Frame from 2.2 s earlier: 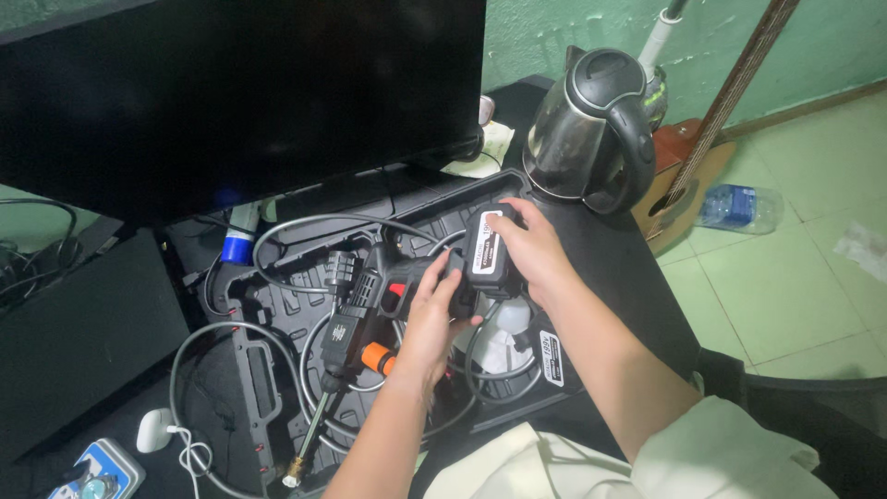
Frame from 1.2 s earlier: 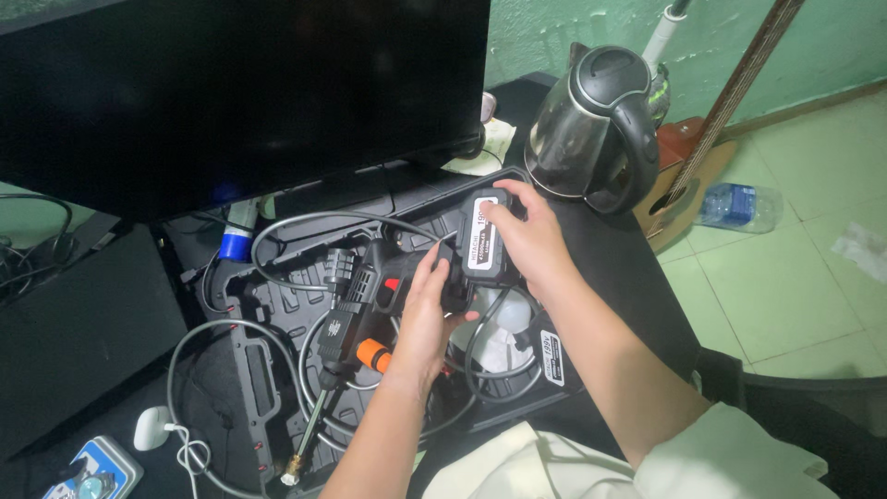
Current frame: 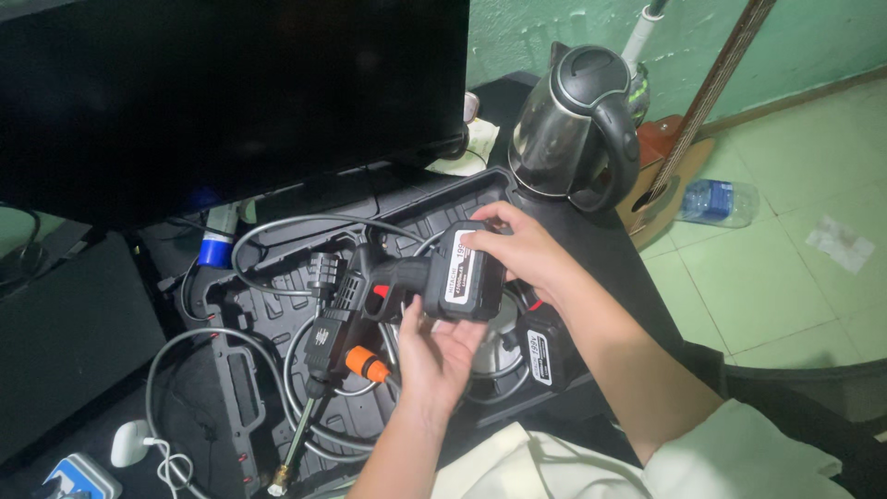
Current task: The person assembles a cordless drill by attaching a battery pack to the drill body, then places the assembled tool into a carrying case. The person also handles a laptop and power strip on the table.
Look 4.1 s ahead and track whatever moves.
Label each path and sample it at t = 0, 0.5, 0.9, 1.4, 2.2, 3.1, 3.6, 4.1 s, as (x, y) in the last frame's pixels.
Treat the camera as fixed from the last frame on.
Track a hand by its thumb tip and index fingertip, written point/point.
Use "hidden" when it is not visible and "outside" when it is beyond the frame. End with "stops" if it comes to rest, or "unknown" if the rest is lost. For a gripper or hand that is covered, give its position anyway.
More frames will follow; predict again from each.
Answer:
black battery pack with white label: (467, 272) (468, 276) (466, 281) (473, 278) (493, 295) (483, 287) stops
left hand: (416, 297)/(446, 285) (405, 266)/(458, 253) (403, 269)/(455, 252) (427, 262)/(462, 258) (475, 296)/(471, 286) (455, 284)/(464, 290) (437, 272)/(465, 277) (324, 325)/(300, 319)
right hand: (466, 239)/(471, 221) (468, 248)/(472, 232) (461, 262)/(471, 238) (463, 264)/(471, 231) (494, 284)/(486, 244) (478, 297)/(485, 245) (481, 270)/(483, 248) (483, 267)/(481, 245)

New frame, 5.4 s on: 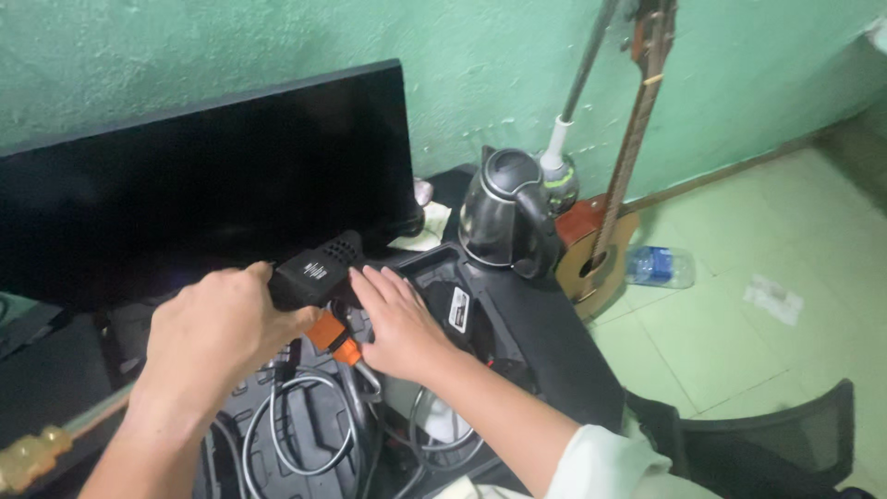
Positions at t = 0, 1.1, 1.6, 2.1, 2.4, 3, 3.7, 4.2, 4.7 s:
black cordless spray gun with orange hose connector: (333, 269) (614, 294) (735, 346) (742, 425) (742, 409) (733, 413) (726, 414) (726, 414) (733, 422)
black battery pack with white label: (457, 310) (506, 429) (595, 372) (610, 382) (625, 363) hidden hidden hidden hidden
left hand: (311, 315)/(267, 299) (568, 279)/(634, 190) (754, 318)/outside outside (875, 373)/(841, 341) (863, 378)/(835, 352) (845, 377)/(822, 355) (836, 373)/(817, 360) (852, 384)/(832, 368)
right hand: (362, 341)/(354, 265) (579, 364)/(543, 342) outside/(663, 441) (606, 423)/(622, 392) (615, 388)/(623, 386) (618, 390)/(620, 387) (619, 388)/(611, 383) (623, 384)/(621, 383) (625, 385)/(624, 385)

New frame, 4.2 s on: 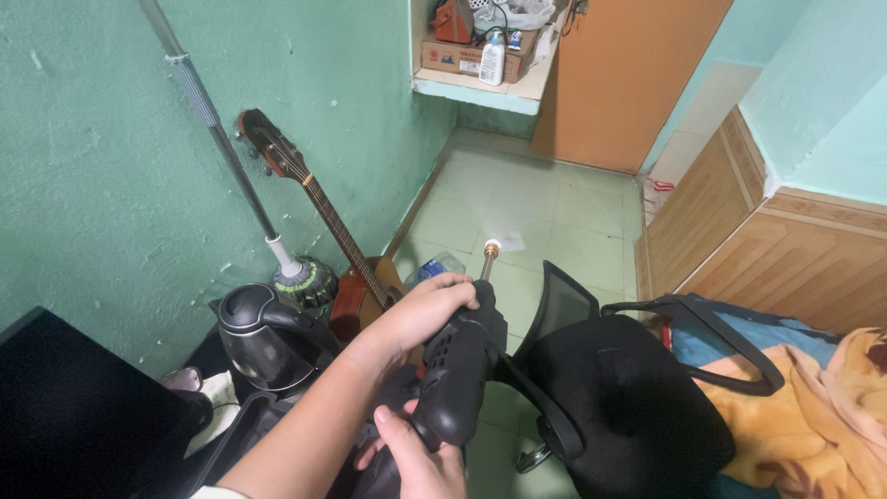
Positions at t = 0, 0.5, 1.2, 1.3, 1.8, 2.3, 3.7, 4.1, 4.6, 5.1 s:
black cordless spray gun with orange hose connector: (457, 367) (462, 369) (466, 369) (466, 370) (454, 360) (439, 345) (412, 293) (443, 301) (494, 290) (539, 267)
black battery pack with white label: hidden hidden hidden hidden outside outside outside (332, 477) (360, 420) (404, 380)
left hand: (472, 299)/(478, 291) (480, 299)/(486, 290) (483, 302)/(494, 290) (483, 301)/(493, 291) (465, 287)/(476, 273) (404, 276)/(409, 249) (246, 419)/(277, 392) (286, 432)/(320, 428) (333, 377)/(356, 388) (381, 338)/(401, 361)
right hand: (387, 409)/(401, 404) (387, 409)/(400, 404) (389, 402)/(400, 401) (389, 404)/(397, 403) (371, 425)/(387, 398) (379, 423)/(385, 389) (353, 364)/(369, 345) (373, 348)/(388, 347) (424, 313)/(437, 316) (468, 282)/(483, 284)

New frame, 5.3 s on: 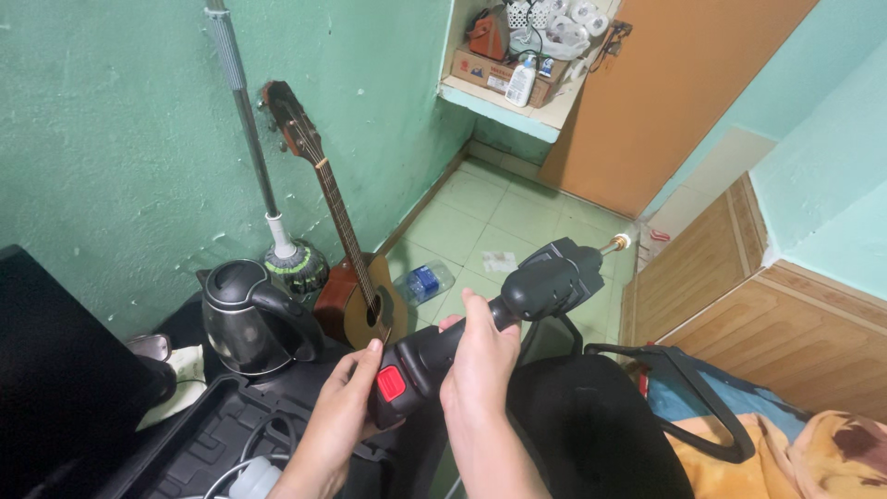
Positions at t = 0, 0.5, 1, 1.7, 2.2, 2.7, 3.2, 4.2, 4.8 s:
black cordless spray gun with orange hose connector: (543, 286) (522, 297) (313, 329) outside outside outside outside outside outside
black battery pack with white label: (392, 384) (370, 414) (323, 436) (240, 473) outside (215, 485) outside outside (230, 496)
left hand: (373, 338)/(390, 362) (344, 374)/(364, 373) (237, 341)/(262, 306) outside outside outside outside outside outside
right hand: (470, 293)/(483, 300) (436, 321)/(459, 303) (241, 448)/(284, 379) outside outside outside/(190, 464) outside/(177, 492) outside (288, 495)/(229, 458)

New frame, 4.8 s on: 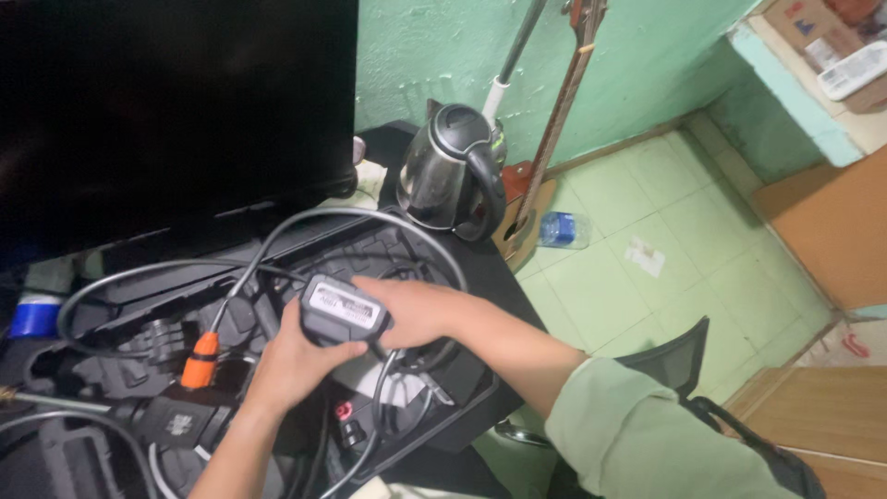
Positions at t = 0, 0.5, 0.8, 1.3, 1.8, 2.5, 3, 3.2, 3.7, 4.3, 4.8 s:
black cordless spray gun with orange hose connector: (229, 423) (215, 422) (215, 420) (211, 425) (222, 421) (221, 430) (207, 434) (213, 432) (213, 425) (209, 432) (236, 435)
black battery pack with white label: (345, 308) (323, 299) (323, 295) (321, 303) (328, 302) (330, 307) (324, 312) (331, 316) (379, 286) (342, 293) (335, 294)
left hand: (361, 348)/(309, 293) (328, 306)/(298, 282) (282, 263)/(289, 284) (242, 269)/(276, 307) (253, 276)/(288, 279) (260, 277)/(291, 298) (263, 280)/(295, 301) (263, 283)/(295, 298) (300, 293)/(308, 311) (273, 371)/(244, 379) (314, 420)/(282, 393)
right hand: (389, 340)/(357, 276) (367, 336)/(353, 281) (367, 325)/(360, 287) (363, 338)/(364, 298) (371, 330)/(349, 277) (373, 341)/(358, 284) (365, 352)/(345, 288) (373, 351)/(352, 294) (406, 330)/(398, 274) (376, 318)/(366, 282) (365, 324)/(359, 283)

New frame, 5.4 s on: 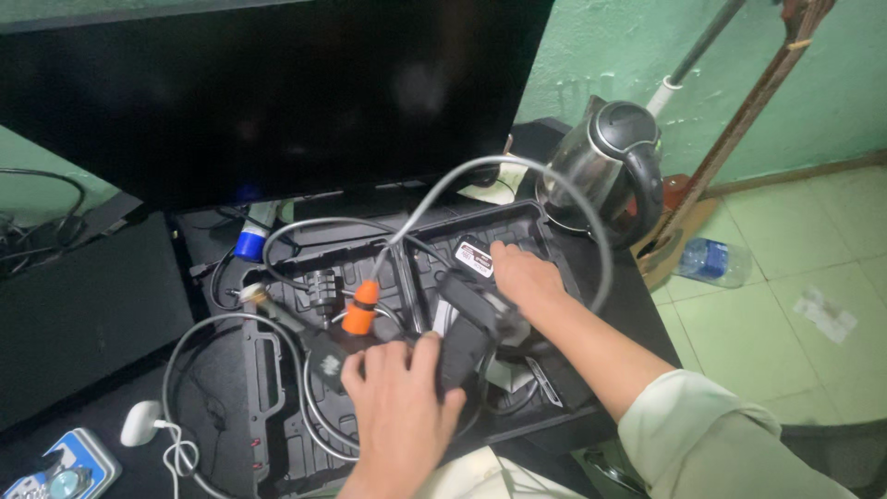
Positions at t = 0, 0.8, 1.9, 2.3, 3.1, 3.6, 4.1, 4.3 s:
black cordless spray gun with orange hose connector: (388, 377) (429, 382) (406, 377) (406, 377) (402, 390) (408, 383) stops
black battery pack with white label: (478, 263) (476, 262) (489, 270) (502, 270) (499, 256) stops
black battery pack with white label: (563, 377) (563, 377) (563, 377) (563, 377) (559, 373) (545, 362) (540, 372) (548, 368)
left hand: (458, 402)/(439, 338) (488, 432)/(479, 371) (494, 291)/(466, 259) (491, 285)/(471, 265) (455, 314)/(472, 315) (441, 325)/(460, 315) (445, 318)/(460, 306) (448, 316)/(462, 304)
right hand: (500, 281)/(502, 259) (497, 299)/(497, 255) (496, 294)/(499, 256) (545, 305)/(551, 291) (516, 344)/(531, 323) (511, 353)/(533, 323) (517, 371)/(517, 324) (531, 369)/(522, 325)

